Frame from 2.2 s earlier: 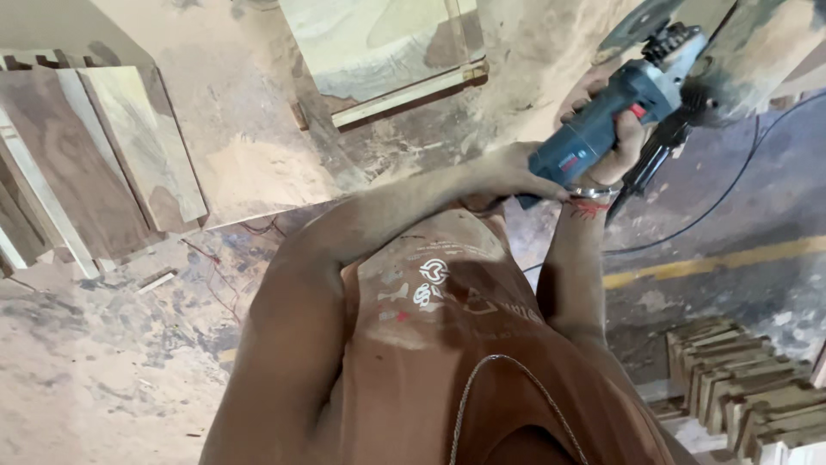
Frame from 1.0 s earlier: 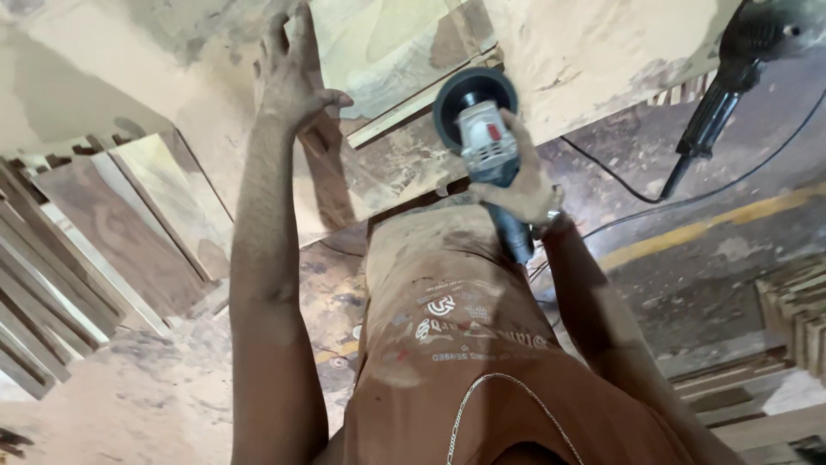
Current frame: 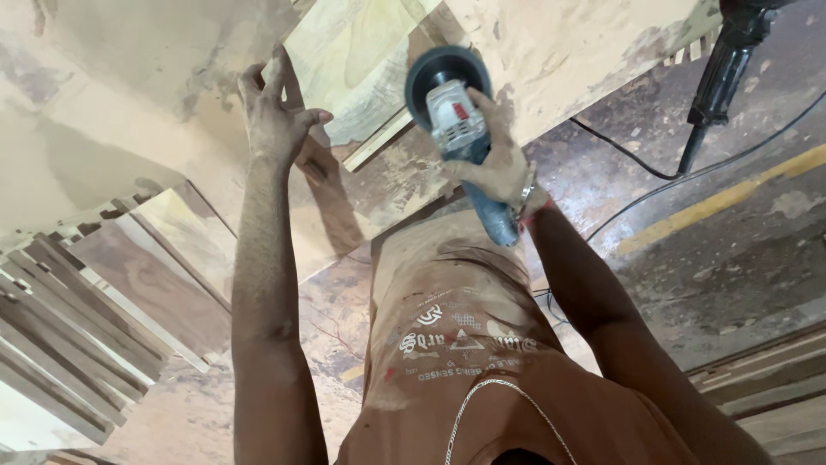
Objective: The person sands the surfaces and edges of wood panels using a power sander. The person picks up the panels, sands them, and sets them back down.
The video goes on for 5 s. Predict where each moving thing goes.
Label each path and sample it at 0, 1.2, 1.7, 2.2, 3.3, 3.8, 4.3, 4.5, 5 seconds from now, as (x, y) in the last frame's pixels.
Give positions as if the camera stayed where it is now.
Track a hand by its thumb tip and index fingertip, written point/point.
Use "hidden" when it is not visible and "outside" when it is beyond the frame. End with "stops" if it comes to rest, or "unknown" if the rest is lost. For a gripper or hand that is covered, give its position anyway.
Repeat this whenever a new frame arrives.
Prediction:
blue angle grinder sander: (461, 136) (471, 133) (477, 123) (474, 114) (641, 121) (647, 84) (616, 100) (630, 111) (634, 130)
light wood panel with edge strips: (365, 71) (365, 67) (362, 65) (360, 50) (386, 84) (354, 94) (351, 76) (361, 61) (407, 31)
left hand: (331, 121)/(279, 48) (329, 118)/(277, 48) (329, 120)/(275, 47) (329, 118)/(272, 39) (437, 43)/outside (330, 141)/(273, 85) (344, 114)/(307, 75) (359, 106)/(330, 90) (364, 83)/(365, 79)
right hand: (444, 170)/(475, 88) (454, 165)/(487, 84) (455, 155)/(486, 72) (454, 151)/(487, 66) (633, 143)/(660, 77) (646, 110)/(629, 57) (627, 116)/(604, 48) (642, 124)/(618, 53) (652, 157)/(613, 84)

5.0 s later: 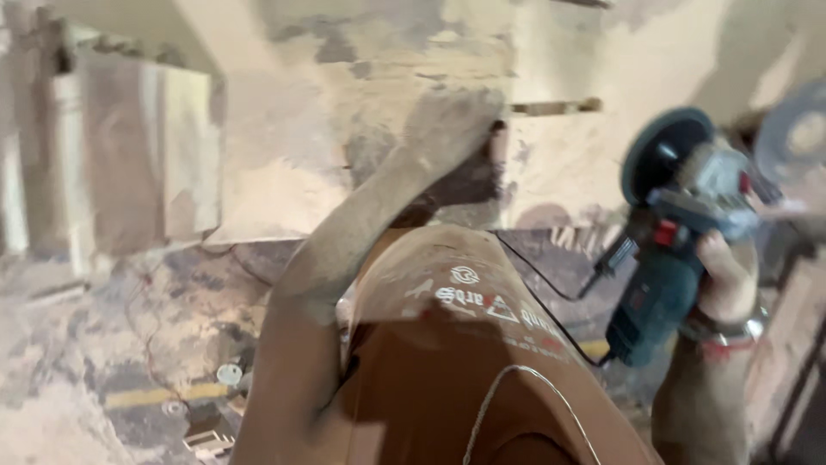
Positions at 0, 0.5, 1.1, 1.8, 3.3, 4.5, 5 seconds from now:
blue angle grinder sander: (684, 226) (663, 252) (639, 241) (647, 237) (647, 240) (689, 246) (679, 280)
light wood panel with edge strips: (514, 114) (528, 111) (533, 113) (532, 110) (539, 108) (542, 110) (535, 105)
left hand: (485, 115)/(484, 114) (494, 124)/(494, 120) (497, 129)/(500, 119) (498, 131)/(503, 113) (503, 128)/(504, 119) (501, 125)/(506, 117) (528, 124)/(522, 71)
right hand: (706, 237)/(670, 202) (668, 264)/(661, 212) (636, 258)/(657, 182) (640, 255)/(668, 183) (644, 255)/(675, 177) (698, 258)/(691, 208) (721, 314)/(675, 251)

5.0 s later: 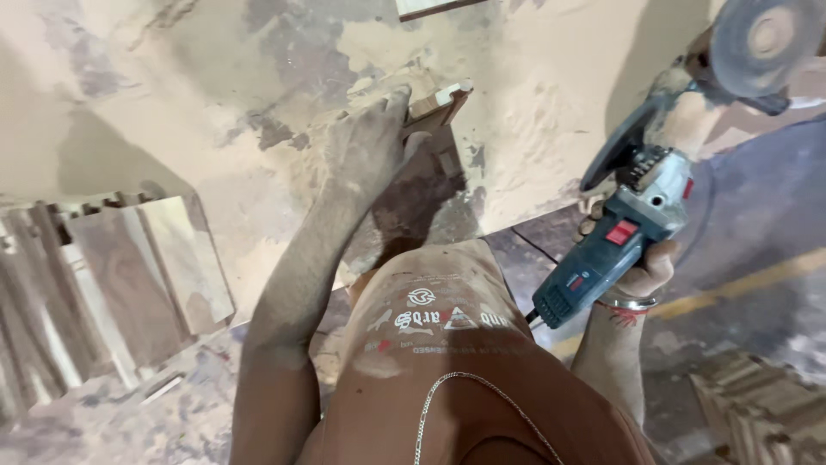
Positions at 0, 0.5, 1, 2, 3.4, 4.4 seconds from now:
blue angle grinder sander: (626, 226) (632, 208) (628, 147) (479, 174) (445, 196) (478, 183)
light wood panel with edge strips: (419, 119) (434, 124) (456, 124) (421, 128) (449, 106) (435, 127)
left hand: (421, 138)/(396, 95) (414, 136)/(400, 127) (409, 162)/(391, 148) (402, 164)/(396, 137) (409, 162)/(399, 140) (398, 172)/(409, 138)
right hand: (675, 246)/(614, 199) (666, 212)/(613, 183) (670, 147)/(601, 124) (473, 198)/(471, 117) (443, 229)/(431, 141) (467, 211)/(468, 124)

